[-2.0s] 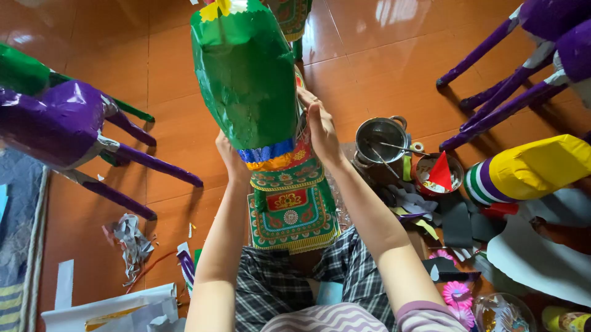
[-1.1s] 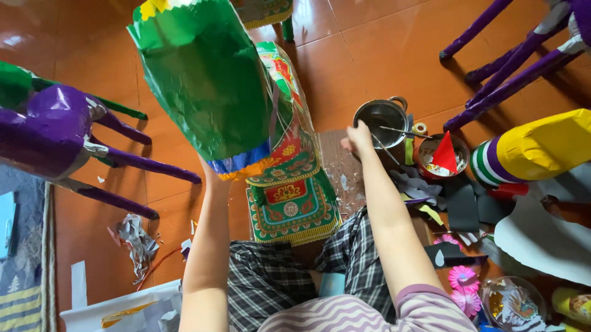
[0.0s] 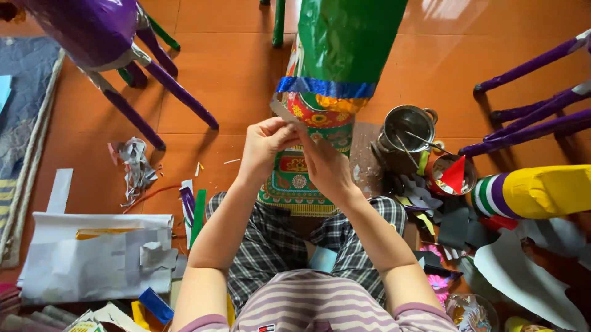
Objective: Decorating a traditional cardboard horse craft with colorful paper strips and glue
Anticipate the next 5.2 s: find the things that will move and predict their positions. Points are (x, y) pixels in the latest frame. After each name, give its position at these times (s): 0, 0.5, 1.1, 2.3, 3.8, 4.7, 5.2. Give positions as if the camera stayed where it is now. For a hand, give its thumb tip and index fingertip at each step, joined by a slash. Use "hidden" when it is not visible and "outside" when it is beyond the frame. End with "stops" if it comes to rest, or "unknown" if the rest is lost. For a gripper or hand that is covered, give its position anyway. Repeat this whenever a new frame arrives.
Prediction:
blue foil strip: (323, 88) (313, 82) (339, 86) (340, 81) hidden hidden hidden
white fringed paper strip: hidden hidden hidden hidden hidden (219, 223) (232, 211)
left hand: (297, 124)/(298, 123) (272, 90)/(278, 81) (287, 63)/(288, 69) (283, 57)/(296, 53) unknown
right hand: (307, 146)/(298, 122) (324, 141)/(321, 124) (386, 56)/(365, 33) (375, 56)/(356, 35) (361, 181)/(358, 178) (311, 227)/(312, 233) (308, 228)/(308, 231)

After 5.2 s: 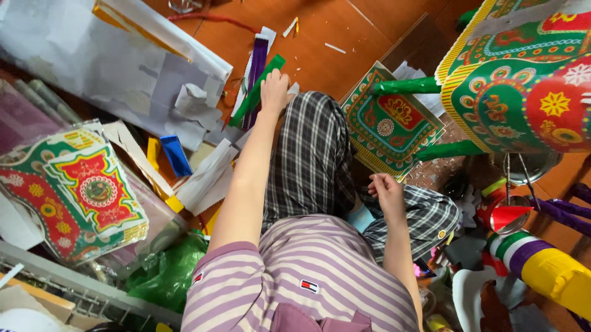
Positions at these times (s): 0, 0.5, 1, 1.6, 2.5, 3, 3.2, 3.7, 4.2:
white fringed paper strip: (292, 90) (287, 84) (293, 91) (407, 155) (440, 167) (457, 173) (486, 189) (484, 217) (553, 210)
white fringed paper strip: hidden hidden hidden hidden hidden (540, 185) (579, 219) outside outside
left hand: (292, 94)/(285, 84) (292, 86)/(284, 74) (305, 84)/(303, 77) (425, 157)/(425, 151) (399, 150)/(405, 140) (474, 188)/(477, 177) (525, 204)/(535, 188) (539, 219)/(559, 207) outside
right hand: (377, 175)/(372, 177) (364, 168)/(360, 168) (364, 175)/(362, 173) (438, 163)/(440, 165) (497, 141)/(497, 136) (549, 175)/(557, 167) (577, 205)/(587, 202) (575, 246)/(571, 244) outside

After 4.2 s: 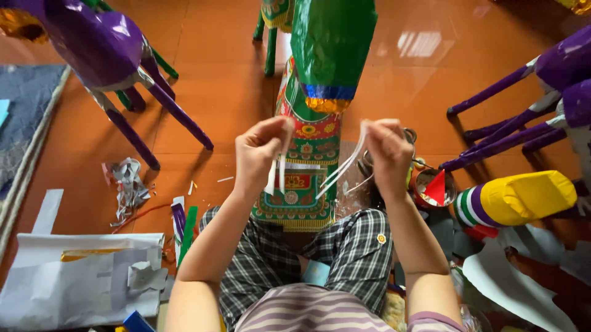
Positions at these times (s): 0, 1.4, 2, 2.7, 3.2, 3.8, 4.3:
white fringed paper strip: (280, 164) (310, 132) (299, 129) (301, 139) (303, 135) (308, 138) (307, 141)
white fringed paper strip: (346, 163) (340, 132) (338, 129) (336, 135) (338, 133) (337, 143) (335, 139)
left hand: (285, 140)/(288, 120) (295, 109)/(295, 81) (281, 107)/(284, 80) (291, 114)/(290, 81) (292, 119)/(291, 84) (269, 130)/(266, 102) (288, 131)/(283, 96)
right hand: (362, 132)/(362, 125) (352, 89)/(355, 80) (360, 97)/(359, 86) (351, 104)/(356, 88) (356, 106)/(359, 92) (398, 146)/(400, 147) (361, 119)/(363, 103)

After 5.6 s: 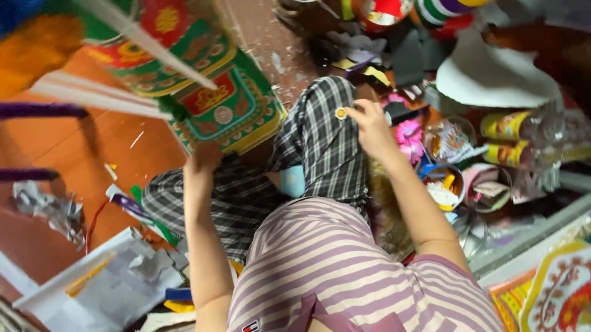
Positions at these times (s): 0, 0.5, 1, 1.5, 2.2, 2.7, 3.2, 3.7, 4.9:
teardrop paper eye: hidden hidden hidden (287, 155) (336, 153) (343, 147) (299, 124) (264, 130) outside
small round paper flower: (341, 113) (303, 148) (314, 156) hidden hidden (361, 132) (332, 145) stops
left hand: (210, 150)/(213, 140) (303, 156)/(304, 145) (314, 156)/(315, 152) (287, 151)/(281, 150) (338, 153)/(336, 148) (342, 142)/(350, 132) (300, 129)/(301, 125) (264, 134)/(266, 130) outside
right hand: (357, 117)/(344, 110) (305, 147)/(308, 149) (325, 155)/(331, 155) (435, 186)/(433, 184) (453, 174)/(451, 174) (362, 131)/(365, 124) (375, 122)/(381, 120) (386, 118)/(387, 117) (400, 108)/(397, 108)

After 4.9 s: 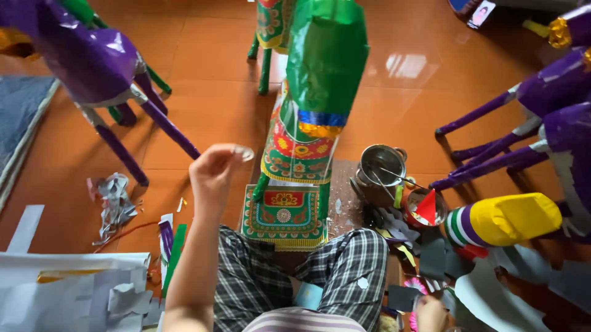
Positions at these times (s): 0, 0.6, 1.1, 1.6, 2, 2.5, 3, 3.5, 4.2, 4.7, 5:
teardrop paper eye: (245, 154) (295, 73) (298, 71) (300, 69) (298, 53) (296, 55) (294, 58) (289, 75) (294, 65) (292, 73) (293, 71)
teardrop paper eye: hidden (371, 138) (356, 76) (355, 73) (352, 70) stops
left hand: (244, 154)/(241, 154) (300, 73)/(286, 62) (299, 73)/(291, 60) (289, 95)/(301, 73) (284, 98)/(302, 69) (281, 100)/(295, 68) (307, 107)/(298, 70) (263, 103)/(281, 72) (274, 100)/(299, 77) (274, 96)/(292, 78) (275, 110)/(295, 91)
right hand: (422, 299)/(418, 299) (372, 134)/(378, 130) (363, 73)/(373, 70) (362, 70)/(370, 64) (356, 71)/(366, 60) (349, 69)/(359, 56) (345, 75)/(353, 69) (353, 76)/(358, 68) (363, 98)/(348, 80) (370, 100)/(357, 82) (362, 106)/(345, 86)

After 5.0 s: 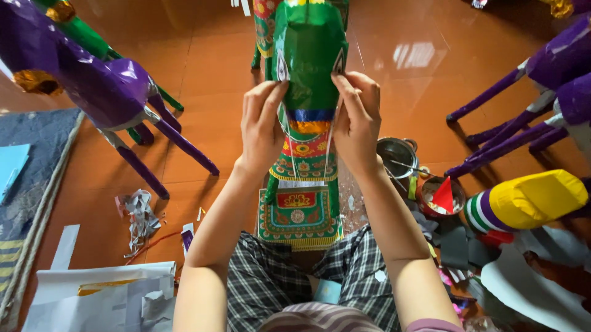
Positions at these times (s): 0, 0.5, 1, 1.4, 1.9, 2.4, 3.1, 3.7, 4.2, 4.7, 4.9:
small round paper flower: (380, 276) (380, 276) (378, 273) (363, 254) (436, 200) (414, 181) (385, 155) (380, 165) (376, 175) (313, 206) (309, 205)
left hand: (270, 105)/(286, 85) (276, 196)/(282, 185) (350, 260)/(356, 254) (362, 258)/(363, 251) (333, 246)/(330, 250) (270, 234)/(270, 234) (277, 227)/(276, 226) (274, 228)/(276, 226) (286, 225)/(286, 220) (313, 211)/(312, 202) (311, 213)/(310, 203)
right hand: (352, 92)/(331, 74) (403, 197)/(404, 198) (380, 275)/(383, 271) (364, 257)/(365, 256) (435, 204)/(431, 204) (433, 195)/(436, 197) (389, 155)/(388, 151) (377, 159)/(372, 159) (378, 176)/(378, 172) (322, 209)/(315, 204) (317, 213)/(308, 207)

